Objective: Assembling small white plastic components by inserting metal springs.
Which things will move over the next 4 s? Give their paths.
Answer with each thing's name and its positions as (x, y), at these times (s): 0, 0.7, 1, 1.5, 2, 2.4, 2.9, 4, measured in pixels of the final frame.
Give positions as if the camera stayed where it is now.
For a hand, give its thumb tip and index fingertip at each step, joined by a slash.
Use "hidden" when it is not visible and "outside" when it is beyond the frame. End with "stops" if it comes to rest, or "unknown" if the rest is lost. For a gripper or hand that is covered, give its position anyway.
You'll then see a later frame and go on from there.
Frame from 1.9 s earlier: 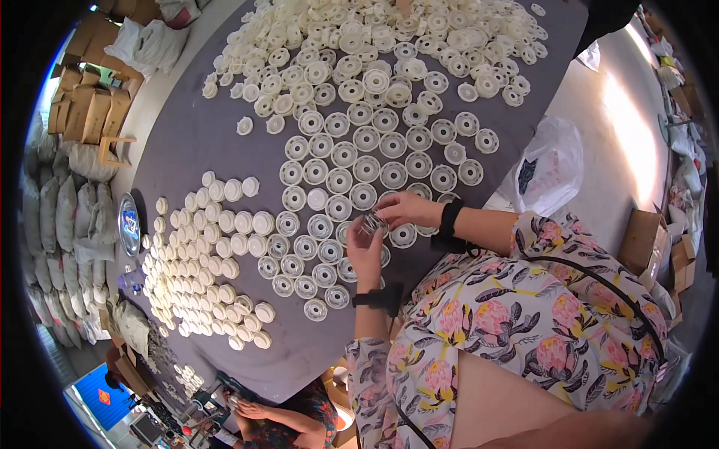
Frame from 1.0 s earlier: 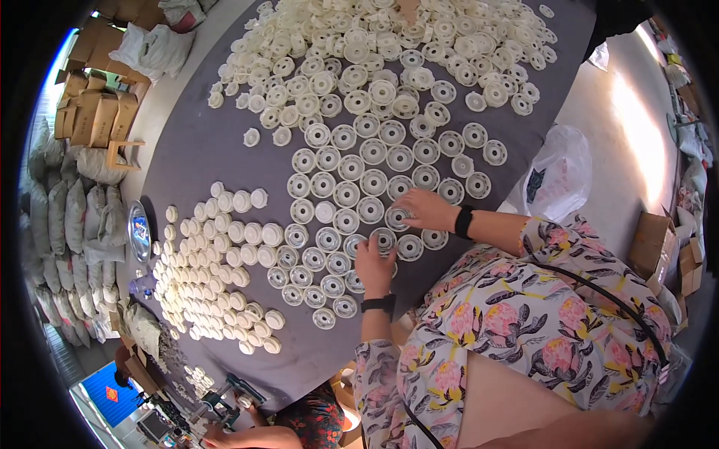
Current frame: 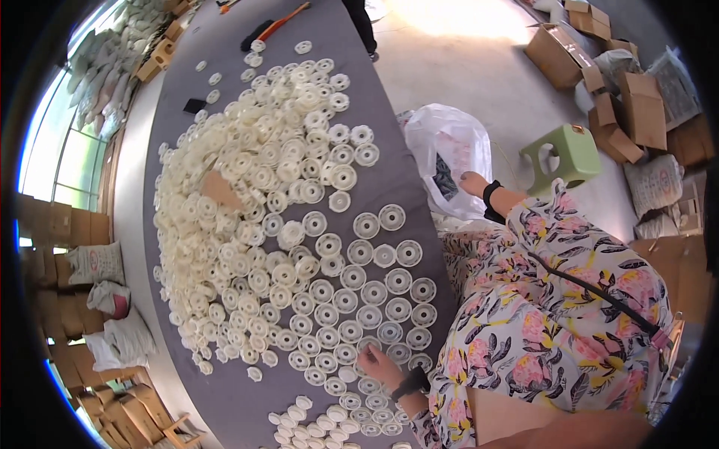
white plastic bag: (448, 157) (470, 168) (472, 170) (477, 171) (474, 167) (471, 162) (462, 160) (441, 219)
left hand: (371, 347)/(369, 347) (438, 363)/(438, 365) (432, 352)/(430, 354) (435, 350)/(433, 351) (447, 361)/(444, 361) (429, 366)/(427, 365) (467, 360)/(464, 361) (443, 339)/(439, 340)
right hand: (458, 182)/(459, 181) (424, 193)/(425, 188) (429, 206)/(430, 201) (443, 217)/(444, 210) (454, 243)/(456, 235) (456, 250)/(461, 241) (460, 237)/(460, 226) (461, 141)/(453, 132)

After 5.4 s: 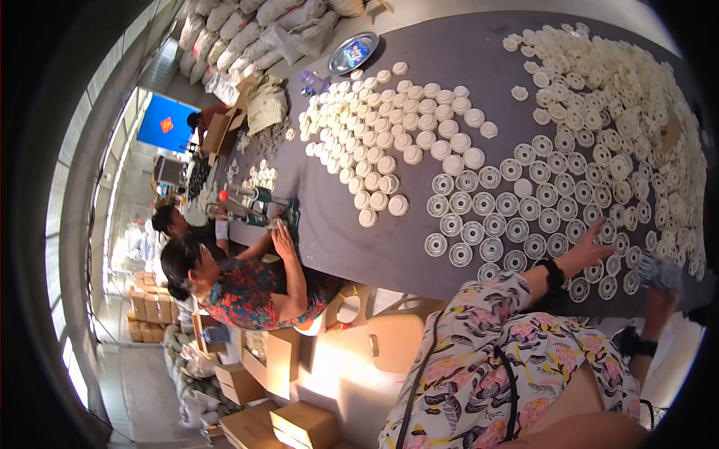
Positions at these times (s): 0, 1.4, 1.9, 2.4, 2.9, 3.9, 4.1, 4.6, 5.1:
bunch of metal springs: (659, 273) (556, 232) (549, 235) (554, 252) (574, 259) (566, 254) (568, 255) (577, 252) (571, 247)
small bundle of metal springs: hidden (537, 252) (529, 268) (436, 250) (552, 194) (590, 187) stops
metal wire spring: hidden hidden hidden hidden hidden (567, 229) (534, 221) (551, 234) (532, 240)
left hand: (611, 248)/(606, 222) (526, 245)/(531, 238) (519, 265)/(536, 253) (433, 248)/(418, 240) (551, 205)/(541, 186) (564, 234)/(567, 227) (529, 221)/(531, 213) (560, 249)/(555, 230) (540, 247)/(538, 239)
right hand: (675, 293)/(671, 268) (573, 215)/(555, 221) (565, 224)/(541, 230) (569, 236)/(558, 236) (589, 252)/(579, 251) (576, 243)/(563, 238) (576, 247)/(569, 241) (592, 244)/(582, 238) (585, 240)/(574, 236)

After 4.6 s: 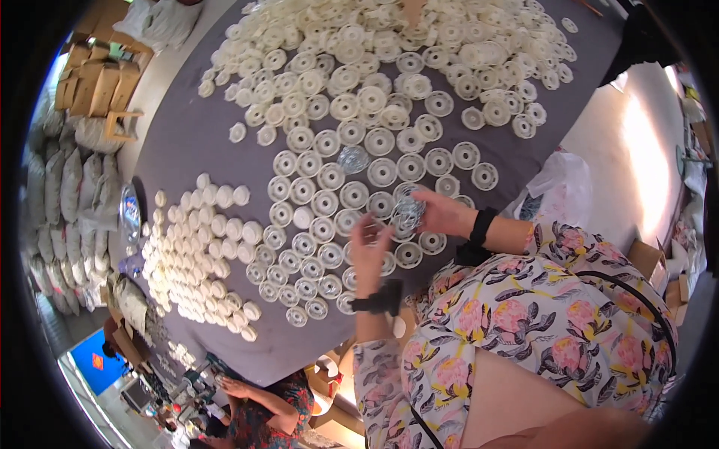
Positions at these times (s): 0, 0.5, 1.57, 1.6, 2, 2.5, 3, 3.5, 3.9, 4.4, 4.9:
bunch of metal springs: (408, 213) (396, 219) (412, 208) (408, 211) (402, 223) (406, 234) (398, 241) (392, 228) (404, 204) (422, 201) (406, 221)
metal wire spring: (370, 226) (360, 247) hidden hidden hidden hidden hidden hidden hidden hidden hidden
metal wire spring: hidden hidden hidden hidden hidden hidden hidden (378, 244) (323, 223) (329, 199) hidden
left hand: (390, 229)/(371, 216) (372, 245)/(365, 238) (385, 224)/(357, 211) (406, 226)/(377, 207) (410, 236)/(386, 222) (417, 248)/(390, 231) (411, 253)/(386, 248) (392, 240)/(386, 238) (332, 219)/(327, 223) (333, 190)/(326, 206) (420, 231)/(398, 222)
right hand: (414, 194)/(401, 194) (402, 200)/(390, 207) (416, 190)/(401, 201) (415, 190)/(401, 202) (401, 201)/(392, 206) (397, 210)/(389, 201) (392, 225)/(387, 224) (384, 218)/(382, 213) (395, 198)/(392, 193) (415, 201)/(413, 197) (405, 205)/(399, 209)

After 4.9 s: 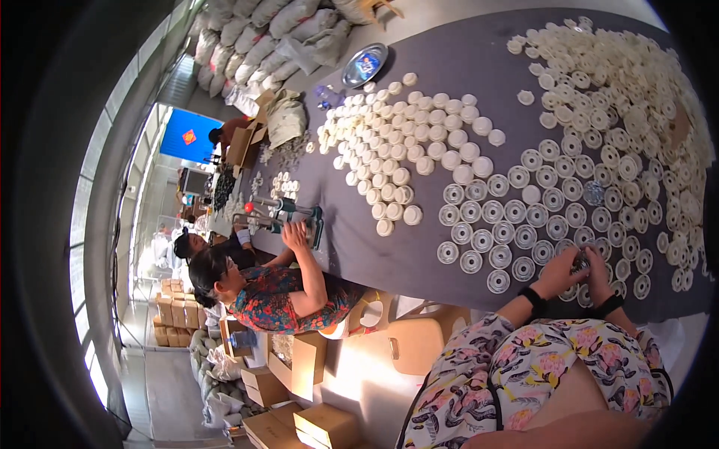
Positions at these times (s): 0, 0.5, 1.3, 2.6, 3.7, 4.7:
bunch of metal springs: (581, 259) (559, 271) (565, 266) (595, 247) (463, 277) (553, 269)
left hand: (584, 273)/(577, 255) (557, 284)/(555, 259) (546, 265)/(546, 289) (579, 250)/(575, 233) (462, 290)/(462, 285) (526, 183)/(509, 177)
right hand: (589, 250)/(582, 249) (566, 254)/(563, 250) (562, 265)/(563, 256) (597, 245)/(596, 236) (472, 268)/(467, 258) (552, 268)/(557, 256)

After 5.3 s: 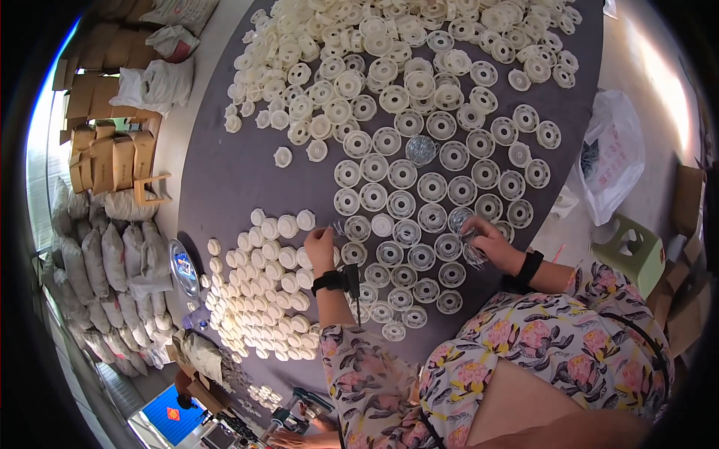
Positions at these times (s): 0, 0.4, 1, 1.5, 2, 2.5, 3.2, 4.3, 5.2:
bunch of metal springs: (472, 246) (474, 246) (421, 320) (414, 338) (416, 345) (442, 335) (409, 366) (421, 389) (487, 375)
metal wire spring: (336, 230) (345, 204) hidden hidden hidden hidden hidden hidden hidden
left hand: (332, 226)/(328, 230) (358, 210)/(345, 209) (413, 311)/(397, 303) (411, 351)/(396, 340) (417, 351)/(406, 347) (439, 342)/(427, 338) (414, 373)/(402, 365) (431, 393)/(423, 387) (490, 383)/(479, 377)
right hand: (472, 245)/(463, 233) (474, 245)/(464, 232) (414, 312)/(403, 306) (414, 328)/(409, 322) (407, 330)/(409, 340) (428, 320)/(428, 331) (402, 357)/(403, 356) (417, 398)/(418, 384) (488, 373)/(482, 365)

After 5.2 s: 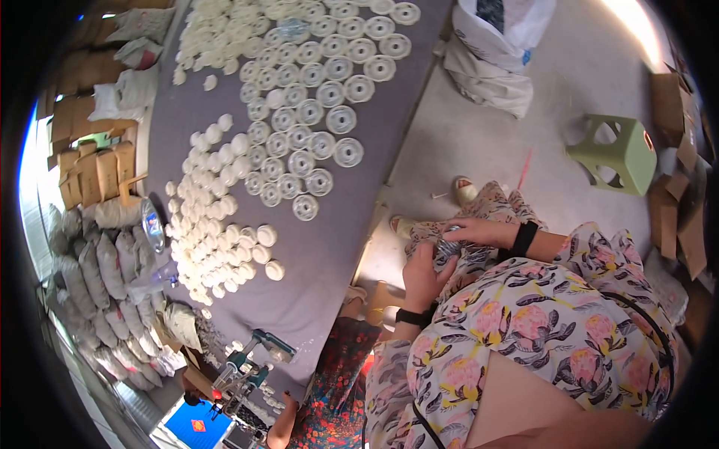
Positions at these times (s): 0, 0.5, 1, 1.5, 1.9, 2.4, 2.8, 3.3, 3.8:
bunch of metal springs: (447, 248) (330, 277) (274, 265) (277, 147) (288, 86) (284, 55) (277, 54) (278, 55) (256, 68)
metal wire spring: hidden hidden hidden hidden (268, 103) (247, 85) (262, 86) (269, 81) (241, 90)
left hand: (455, 258)/(436, 251) (328, 286)/(337, 290) (273, 275)/(280, 286) (259, 165)/(270, 171) (259, 99)/(279, 112) (250, 80)/(257, 88) (256, 88)/(262, 92) (268, 80)/(276, 82) (223, 90)/(238, 88)
right hand: (445, 239)/(440, 239) (313, 284)/(325, 279) (263, 277)/(274, 260) (257, 153)/(277, 148) (272, 87)/(291, 90) (266, 61)/(283, 59) (267, 53)/(281, 49) (265, 57)/(280, 53) (258, 67)/(262, 52)

